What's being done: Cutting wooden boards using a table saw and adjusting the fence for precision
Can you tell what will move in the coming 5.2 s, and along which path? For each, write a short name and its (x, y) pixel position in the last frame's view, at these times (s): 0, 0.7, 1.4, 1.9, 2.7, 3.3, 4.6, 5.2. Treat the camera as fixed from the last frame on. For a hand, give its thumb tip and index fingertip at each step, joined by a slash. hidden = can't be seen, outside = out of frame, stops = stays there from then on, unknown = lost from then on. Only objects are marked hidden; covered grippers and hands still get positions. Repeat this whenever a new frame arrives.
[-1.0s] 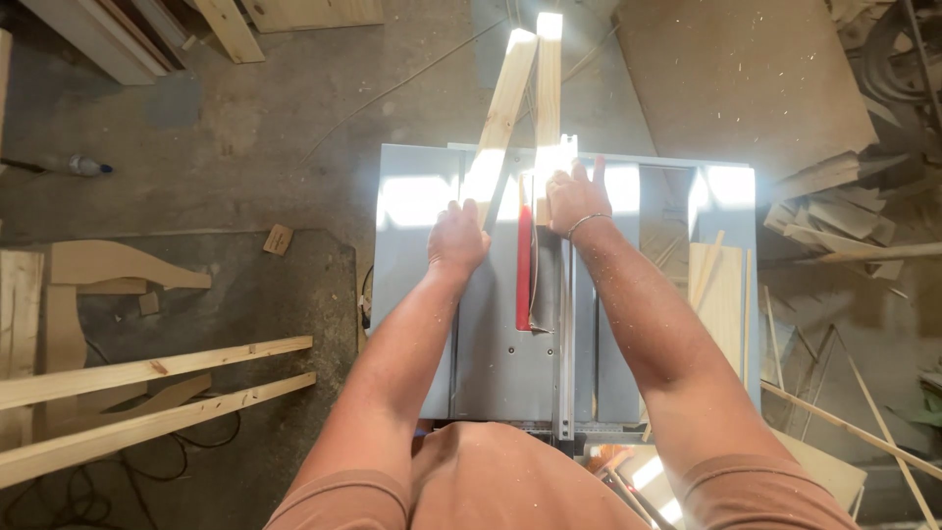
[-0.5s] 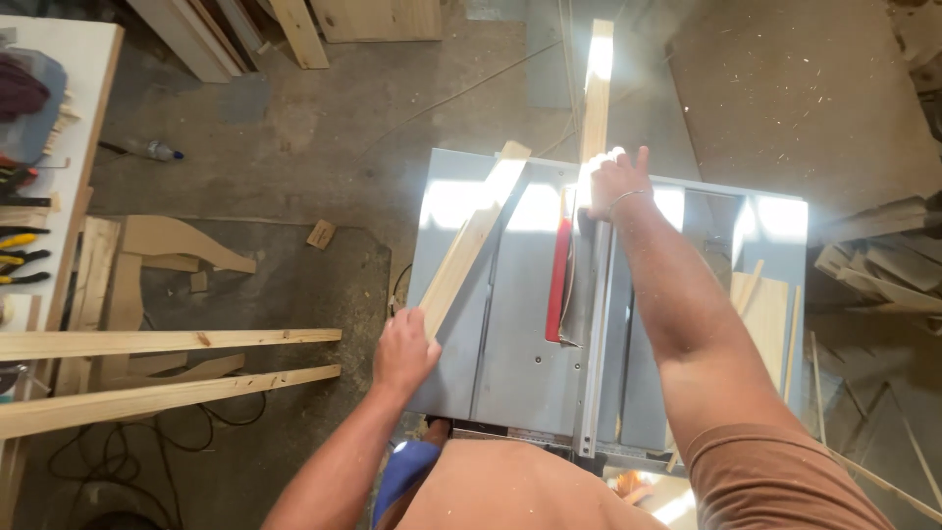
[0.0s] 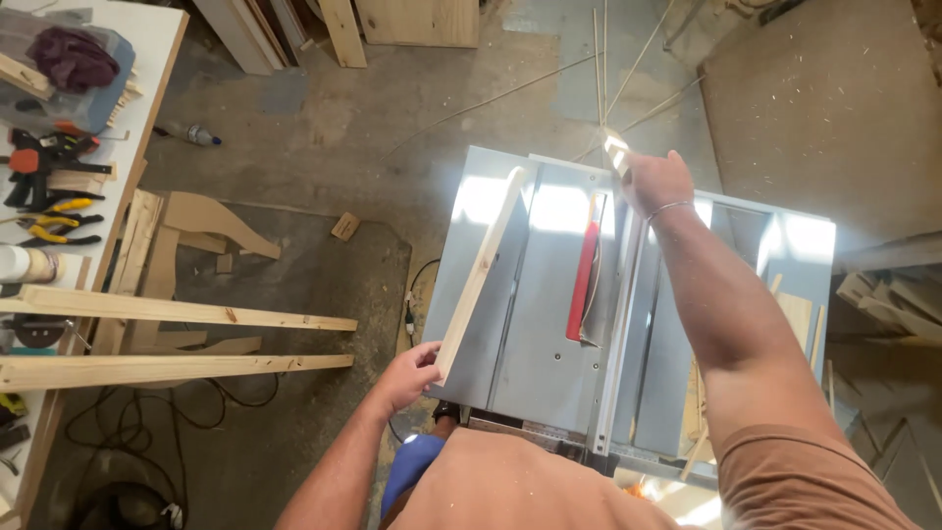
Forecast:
pine board with a dark knot: (480, 275) (486, 279) (497, 329) (495, 347) (519, 428) (564, 465) (576, 447) (573, 424)
narrow plain pine board: (620, 158) (676, 307) (642, 345) stops
thin wooden offcut strip: (773, 290) (773, 290) (717, 385) hidden hidden hidden hidden hidden
left hand: (442, 377)/(446, 349) (461, 339)/(476, 357) (473, 432)/(473, 423) (467, 450)/(460, 455) (494, 520)/(497, 490) (551, 475)/(579, 418) (562, 456)/(583, 389) (559, 429)/(576, 377)
right hand: (631, 183)/(628, 176) (680, 404)/(706, 389) (673, 473)/(698, 470) (709, 494)/(703, 490) (511, 526)/(518, 509) outside outside/(562, 520) outside/(558, 496)

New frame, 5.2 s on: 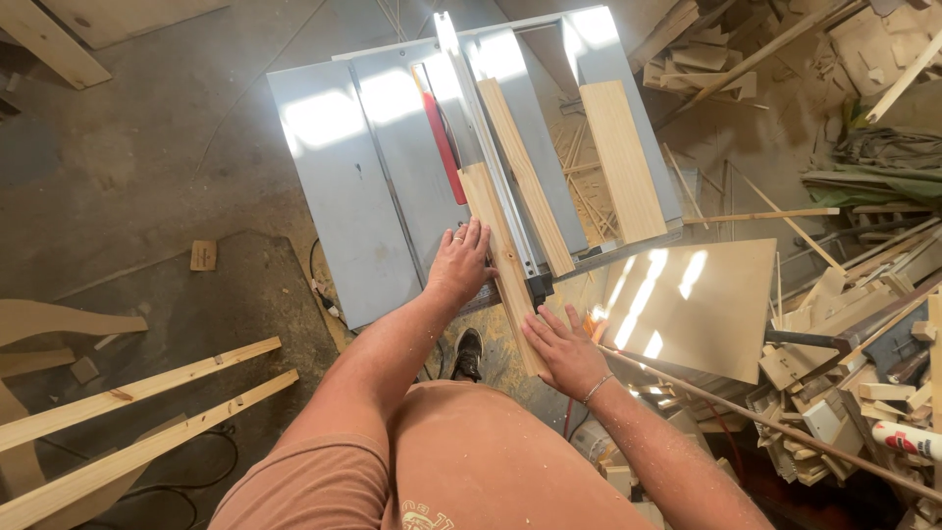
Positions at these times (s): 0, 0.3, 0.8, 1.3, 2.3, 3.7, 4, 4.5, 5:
pine board with a dark knot: (505, 266) (501, 264) (499, 257) (494, 249) (488, 232) (478, 205) (476, 202) (474, 196) (473, 191)
right hand: (543, 375)/(524, 326) (539, 371)/(520, 322) (535, 365)/(516, 316) (530, 356)/(512, 308) (523, 338)/(506, 290) (516, 311)/(497, 263) (514, 307)/(495, 257) (511, 299)/(492, 250) (509, 295)/(490, 245)

